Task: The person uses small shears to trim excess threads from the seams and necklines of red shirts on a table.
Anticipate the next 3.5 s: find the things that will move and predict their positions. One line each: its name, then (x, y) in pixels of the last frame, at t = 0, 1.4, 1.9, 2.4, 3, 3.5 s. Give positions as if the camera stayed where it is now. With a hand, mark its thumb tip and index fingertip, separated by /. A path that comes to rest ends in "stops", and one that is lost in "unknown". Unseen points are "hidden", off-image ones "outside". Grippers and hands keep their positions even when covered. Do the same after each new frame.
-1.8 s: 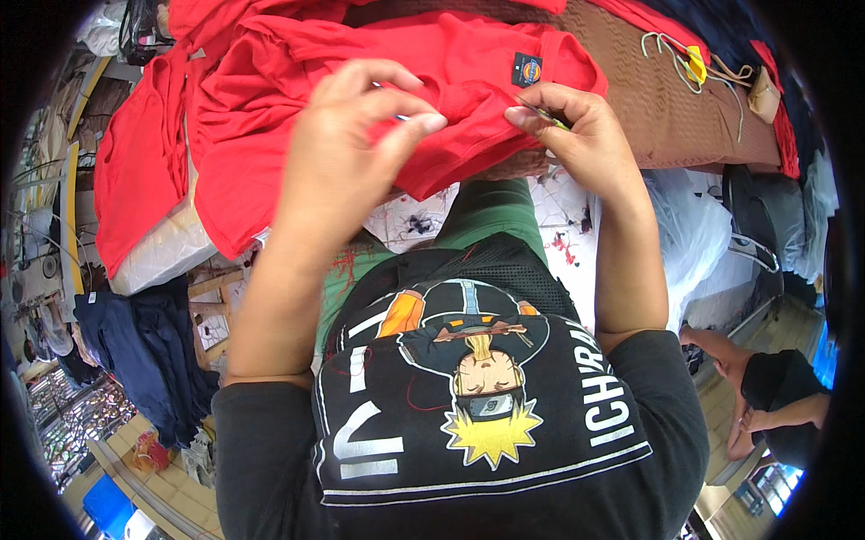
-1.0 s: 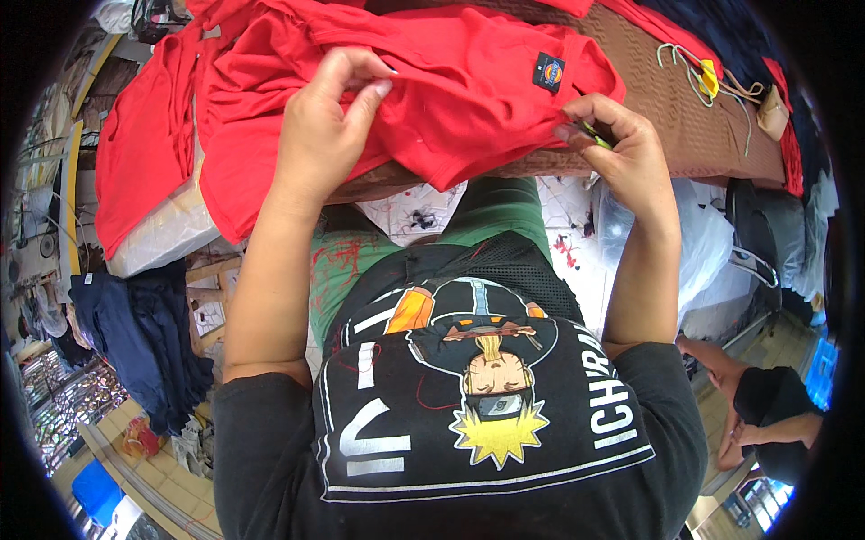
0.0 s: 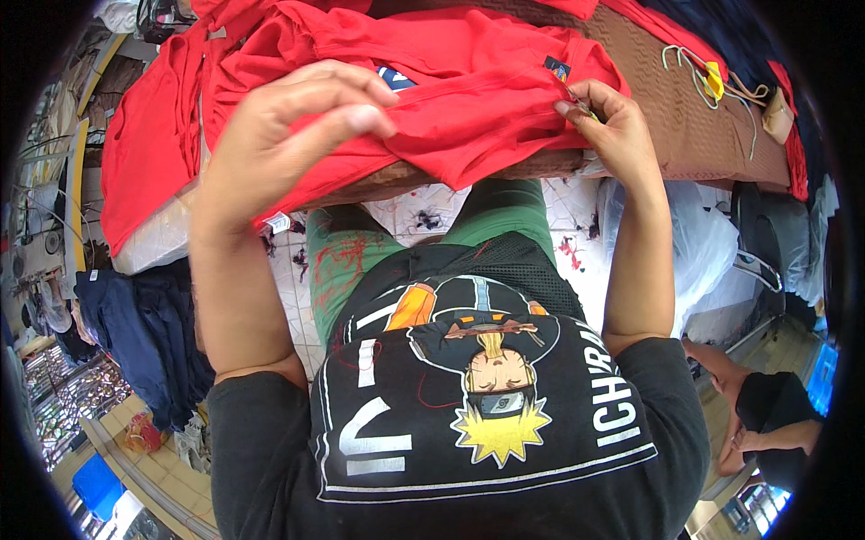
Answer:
red T-shirt with logo print: (406, 105) (407, 88) (425, 78) (402, 108) (382, 94) (401, 93)
small thread snips with yellow-green handle: (584, 105) (587, 20) (590, 19) (663, 72) (581, 33) (587, 71)
left hand: (373, 134)/(380, 141) (403, 48)/(428, 57) (450, 69)/(455, 63) (693, 527)/(693, 509) (356, 25)/(373, 9) (398, 140)/(400, 104)
right hand: (556, 105)/(560, 99) (543, 15)/(545, 30) (577, 21)/(563, 5) (653, 69)/(638, 41) (559, 22)/outside (551, 67)/(546, 34)

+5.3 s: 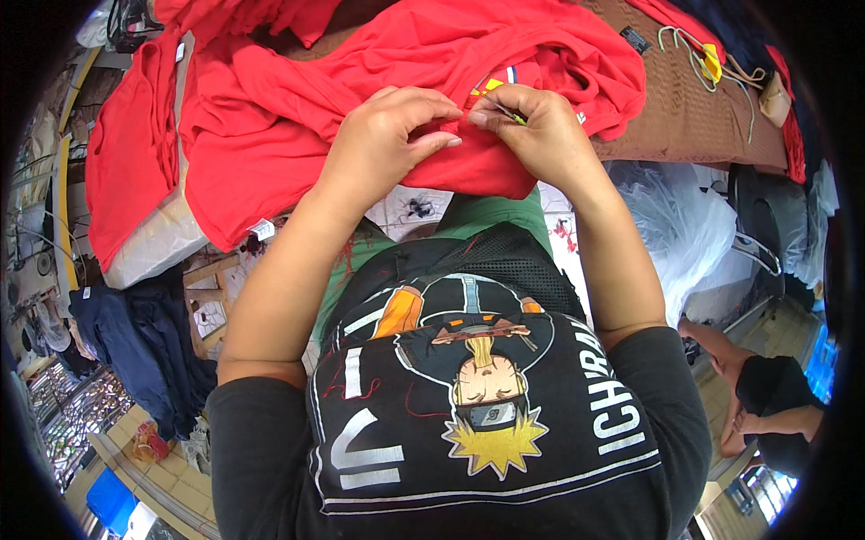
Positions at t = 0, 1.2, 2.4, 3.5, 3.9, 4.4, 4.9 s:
red T-shirt with logo print: (406, 78) (404, 83) (414, 70) (413, 75) (410, 72) (415, 105) (415, 105)
small thread snips with yellow-green handle: (507, 112) (513, 96) (491, 113) (498, 125) (482, 125) (482, 111) (470, 124)
left hand: (449, 134)/(450, 110) (452, 116)/(450, 119) (445, 99)/(440, 96) (424, 118)/(416, 108) (416, 100)/(416, 99) (381, 81)/(383, 74) (377, 54)/(393, 60)
right hand: (477, 118)/(478, 112) (502, 114)/(501, 82) (485, 123)/(479, 103) (471, 138)/(475, 112) (458, 138)/(472, 116) (459, 119)/(471, 96) (435, 131)/(441, 129)

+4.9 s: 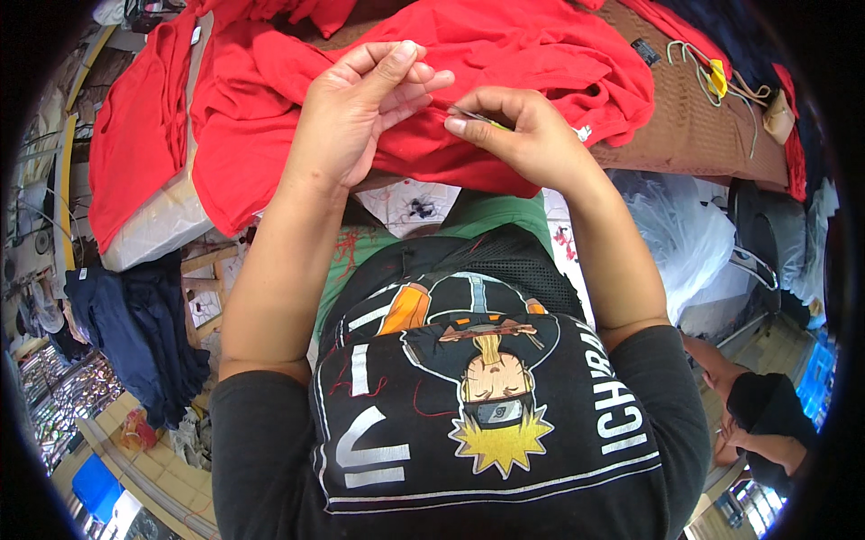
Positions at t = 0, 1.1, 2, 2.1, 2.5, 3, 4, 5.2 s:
red T-shirt with logo print: (432, 101) (432, 101) (422, 98) (419, 100) (412, 108) (386, 62) (410, 46) (417, 57)
small thread snips with yellow-green handle: (484, 121) hidden (639, 22) (636, 22) (613, 27) (622, 29) (507, 104) (612, 62)
left hand: (400, 47)/(414, 54) (380, 520)/(457, 526) (415, 71)/(429, 32) (412, 69)/(426, 33) (408, 61)/(409, 55) (472, 126)/(464, 75) (455, 101)/(445, 87) (454, 133)/(444, 107)
right hand: (450, 126)/(455, 125) (660, 44)/(667, 40) (599, 4)/(595, 12) (596, 3)/(594, 13) (572, 11)/(579, 18) (580, 10)/(585, 18) (480, 111)/(489, 90) (576, 68)/(592, 45)

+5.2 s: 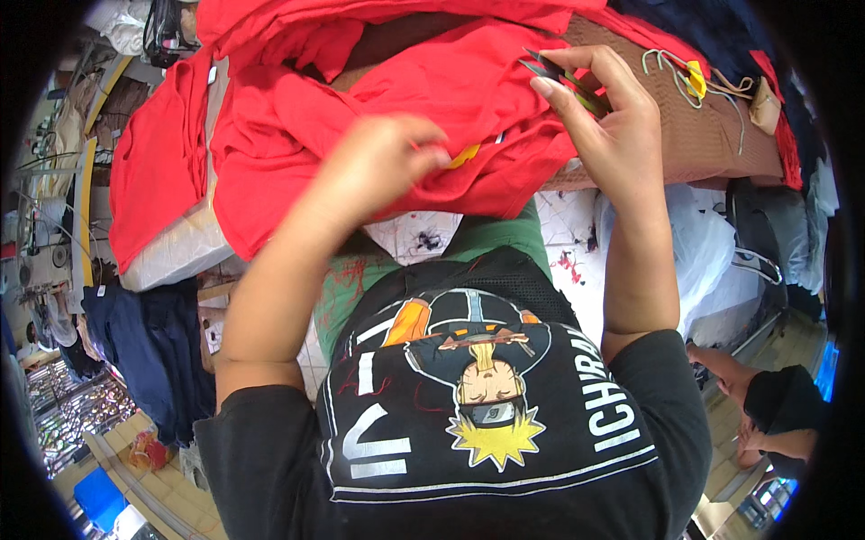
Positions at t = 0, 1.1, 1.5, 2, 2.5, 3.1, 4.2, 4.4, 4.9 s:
red T-shirt with logo print: (406, 97) (421, 100) (419, 93) (442, 86) (437, 106) outside (359, 54) (381, 61) (435, 75)
small thread snips with yellow-green handle: (565, 81) (659, 89) (680, 69) (731, 88) (748, 61) hidden (504, 14) outside (655, 62)
left hand: (441, 163)/(432, 140) (440, 42)/(437, 54) outside (462, 134)/(424, 86) (461, 79)/(447, 63) unknown
right hand: (533, 93)/(546, 69) (633, 79)/(634, 76) (654, 58)/(661, 53) (707, 64)/(708, 52) (704, 23)/(696, 11) unknown

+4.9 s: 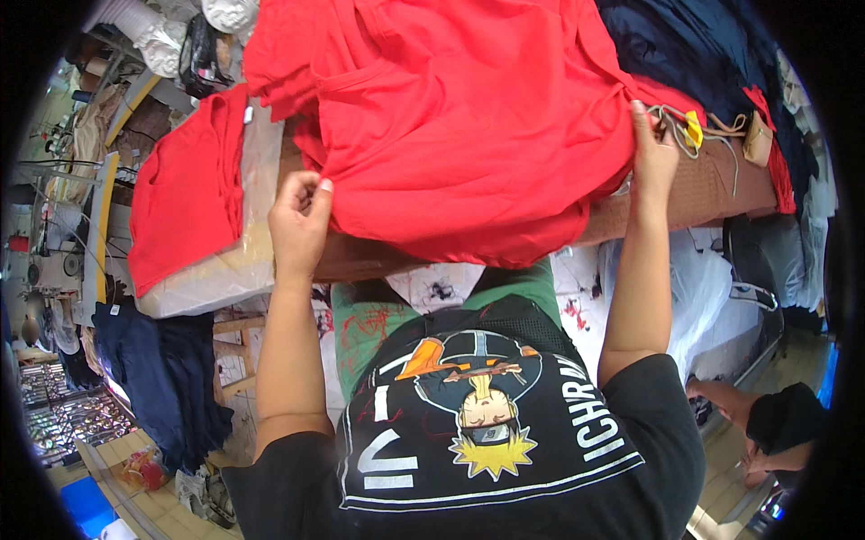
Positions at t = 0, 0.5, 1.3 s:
red T-shirt with logo print: (466, 142) (486, 160) (466, 169)
small thread snips with yellow-green handle: (658, 128) (611, 148) (613, 143)
left hand: (324, 182)/(323, 181) (478, 171)/(468, 136) (245, 263)/(246, 249)
right hand: (638, 103)/(635, 108) (590, 130)/(600, 139) (594, 128)/(603, 132)

